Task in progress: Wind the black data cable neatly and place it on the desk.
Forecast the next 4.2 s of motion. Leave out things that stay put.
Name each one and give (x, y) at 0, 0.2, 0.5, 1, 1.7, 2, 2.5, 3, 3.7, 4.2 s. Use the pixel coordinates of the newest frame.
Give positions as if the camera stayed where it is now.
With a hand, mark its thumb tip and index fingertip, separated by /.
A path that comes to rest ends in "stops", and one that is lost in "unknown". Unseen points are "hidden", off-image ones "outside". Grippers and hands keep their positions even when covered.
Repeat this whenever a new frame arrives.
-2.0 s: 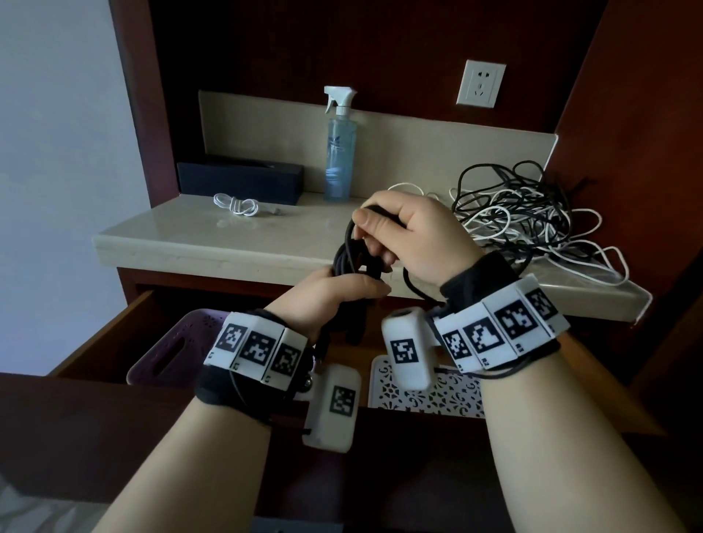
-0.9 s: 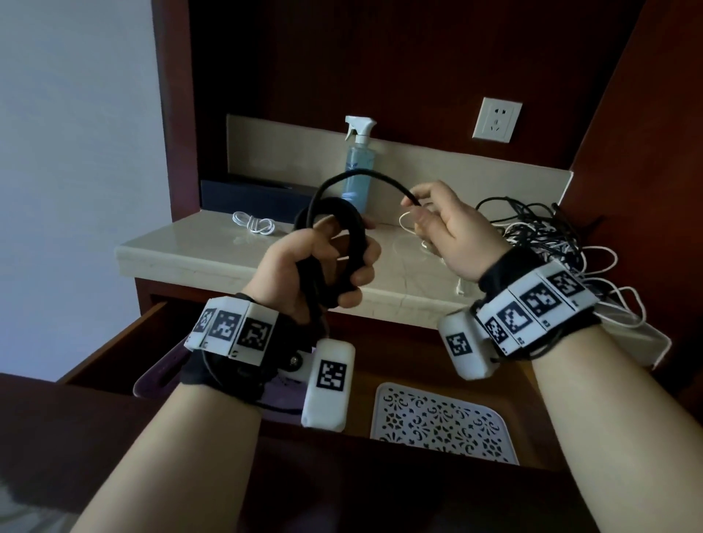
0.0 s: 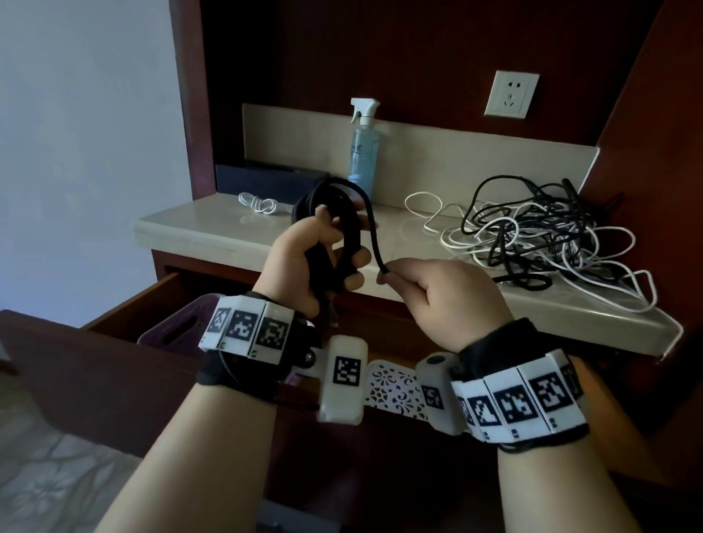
black data cable: (333, 233) (345, 235) (336, 224) (280, 200) (337, 224) (354, 228) (335, 213) (369, 239) (332, 201) (337, 211)
left hand: (338, 238)/(366, 214) (352, 240)/(374, 220) (337, 228)/(356, 211) (275, 180)/(291, 175) (363, 182)/(371, 222) (374, 258)/(386, 238) (337, 219)/(364, 208) (379, 251)/(399, 246) (336, 201)/(364, 180) (339, 214)/(366, 202)
right hand: (384, 268)/(371, 270) (385, 279)/(374, 288) (373, 276)/(368, 294) (402, 244)/(400, 258) (356, 205)/(365, 205) (358, 197)/(369, 200) (418, 183)/(406, 186) (406, 133)/(396, 143) (414, 210)/(398, 199) (402, 256)/(376, 244)

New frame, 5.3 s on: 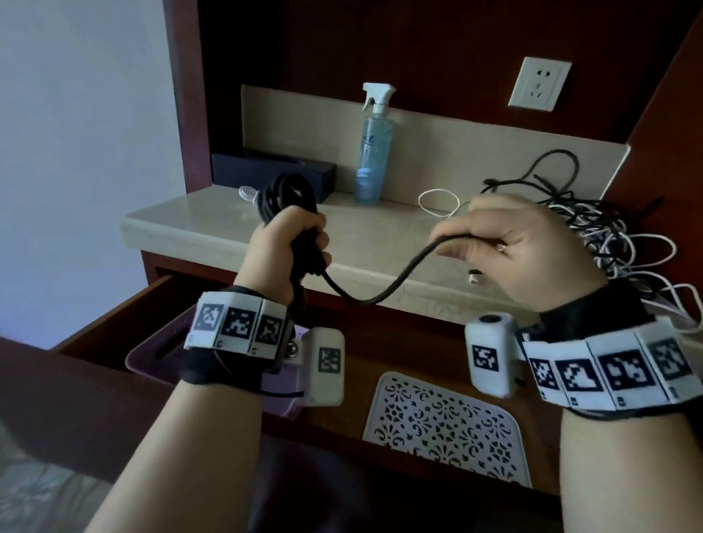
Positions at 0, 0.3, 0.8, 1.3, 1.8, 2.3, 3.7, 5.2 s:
black data cable: (297, 222) (336, 242) (351, 256) (304, 230) (312, 234) (333, 238) (295, 234) (360, 235)
left hand: (317, 221)/(317, 220) (361, 228)/(366, 243) (381, 274)/(383, 262) (314, 238)/(336, 218) (322, 247)/(351, 210) (339, 254)/(369, 233) (320, 240)/(316, 241) (364, 260)/(400, 251)
right hand: (431, 240)/(419, 237) (404, 172)/(398, 167) (367, 164)/(367, 159) (419, 176)/(401, 173) (371, 223)/(363, 220) (375, 265)/(363, 272) (455, 233)/(434, 222) (375, 135)/(361, 151)

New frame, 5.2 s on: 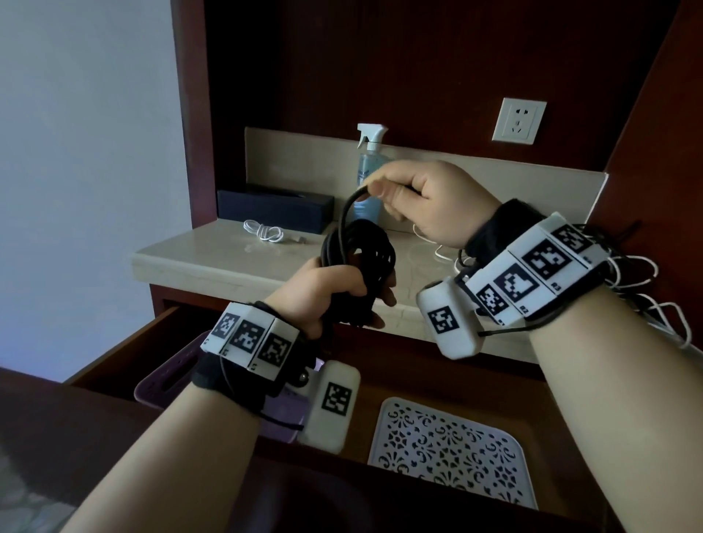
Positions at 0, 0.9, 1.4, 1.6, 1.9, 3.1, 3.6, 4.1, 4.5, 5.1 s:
black data cable: (358, 267) (323, 242) (325, 258) (301, 252) (293, 253) (362, 271) (360, 269) (326, 246) (316, 237) (297, 216)
left hand: (362, 290)/(395, 280) (329, 245)/(366, 218) (333, 263)/(361, 254) (314, 252)/(324, 240) (309, 251)/(317, 241) (395, 305)/(372, 282) (383, 300)/(374, 289) (337, 264)/(364, 243) (326, 252)/(366, 227) (312, 223)/(333, 205)
right hand: (369, 181)/(356, 193) (424, 210)/(408, 208) (398, 286)/(388, 288) (413, 290)/(407, 292) (443, 276)/(442, 282) (383, 219)/(368, 232) (358, 206)/(353, 210) (411, 211)/(393, 213) (371, 254)/(369, 275) (396, 271)/(390, 274)

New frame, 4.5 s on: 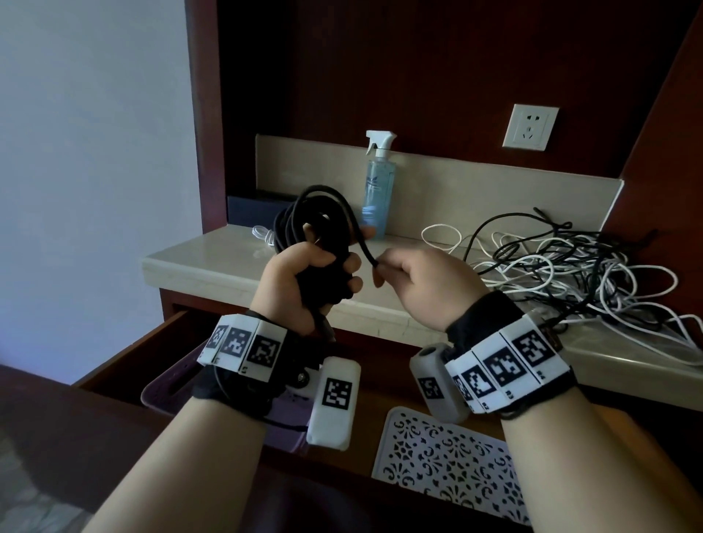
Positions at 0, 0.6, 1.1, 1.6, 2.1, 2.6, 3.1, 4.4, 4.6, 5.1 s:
black data cable: (321, 244) (303, 223) (376, 209) (395, 198) (272, 199) (252, 246) (314, 340) (307, 333) (305, 339) (312, 322)
left hand: (330, 260)/(370, 235) (316, 230)/(338, 213) (398, 219)/(410, 217) (409, 212)/(424, 212) (282, 210)/(304, 210) (281, 266)/(302, 260) (365, 360)/(364, 352) (311, 363)/(356, 341) (318, 359)/(357, 333) (320, 356)/(375, 320)
right hand: (376, 261)/(374, 283) (402, 279)/(396, 282) (528, 224)/(534, 225) (519, 157)/(530, 161) (397, 339)/(402, 332) (353, 318)/(346, 338) (426, 327)/(417, 363) (444, 270)/(436, 252) (433, 306)/(421, 303) (388, 363)/(379, 374)

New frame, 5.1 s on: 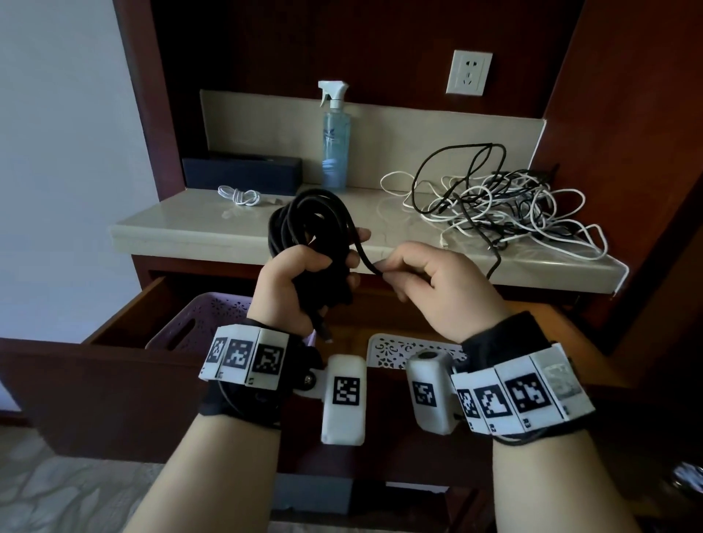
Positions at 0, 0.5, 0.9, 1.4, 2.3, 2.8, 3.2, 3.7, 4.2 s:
black data cable: (316, 244) (273, 232) (301, 228) (365, 248) (327, 235) (329, 241) (322, 235) (279, 232) (280, 227)
left hand: (329, 268)/(368, 236) (290, 234)/(303, 208) (333, 247)/(337, 233) (411, 278)/(388, 248) (351, 257)/(368, 240) (350, 257)/(374, 229) (352, 259)/(360, 238) (304, 225)/(311, 215) (321, 226)/(303, 224)
right hand: (380, 271)/(376, 277) (427, 275)/(416, 287) (432, 254)/(421, 259) (381, 192)/(377, 204) (411, 195)/(415, 204) (388, 253)/(391, 264) (389, 260)/(391, 280) (407, 273)/(421, 303) (411, 266)/(407, 266)

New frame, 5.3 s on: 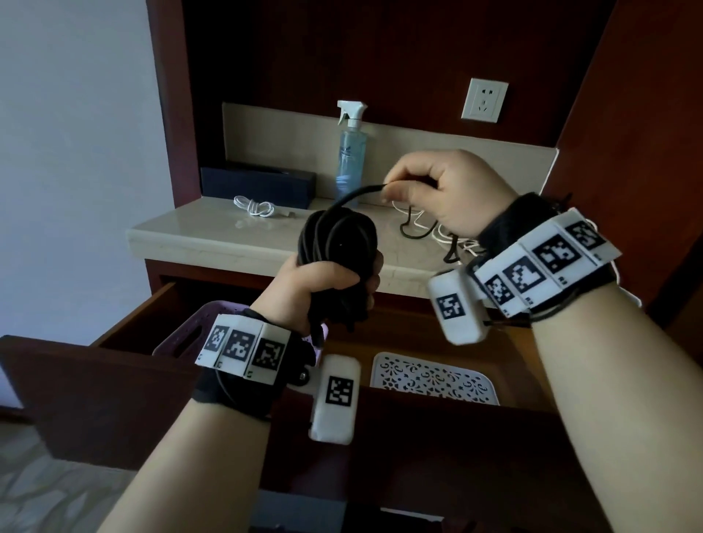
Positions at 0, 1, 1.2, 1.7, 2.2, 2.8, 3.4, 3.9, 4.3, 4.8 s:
black data cable: (339, 259) (332, 239) (333, 240) (291, 229) (335, 224) (346, 216) (305, 198) (303, 183) (278, 195) (237, 197)
left hand: (358, 280)/(376, 255) (344, 256)/(385, 227) (343, 252)/(381, 238) (313, 219)/(322, 219) (374, 207)/(347, 214) (384, 226)/(369, 221) (312, 208)/(334, 197) (306, 186)/(341, 166) (297, 195)/(311, 189) (251, 184)/(262, 181)
right hand: (379, 189)/(378, 196) (389, 284)/(377, 298) (390, 285)/(376, 299) (426, 275)/(424, 292) (429, 258)/(414, 277) (356, 176)/(349, 192) (384, 133)/(381, 156) (367, 181)/(367, 203) (361, 219)/(356, 235) (361, 232)/(358, 241)

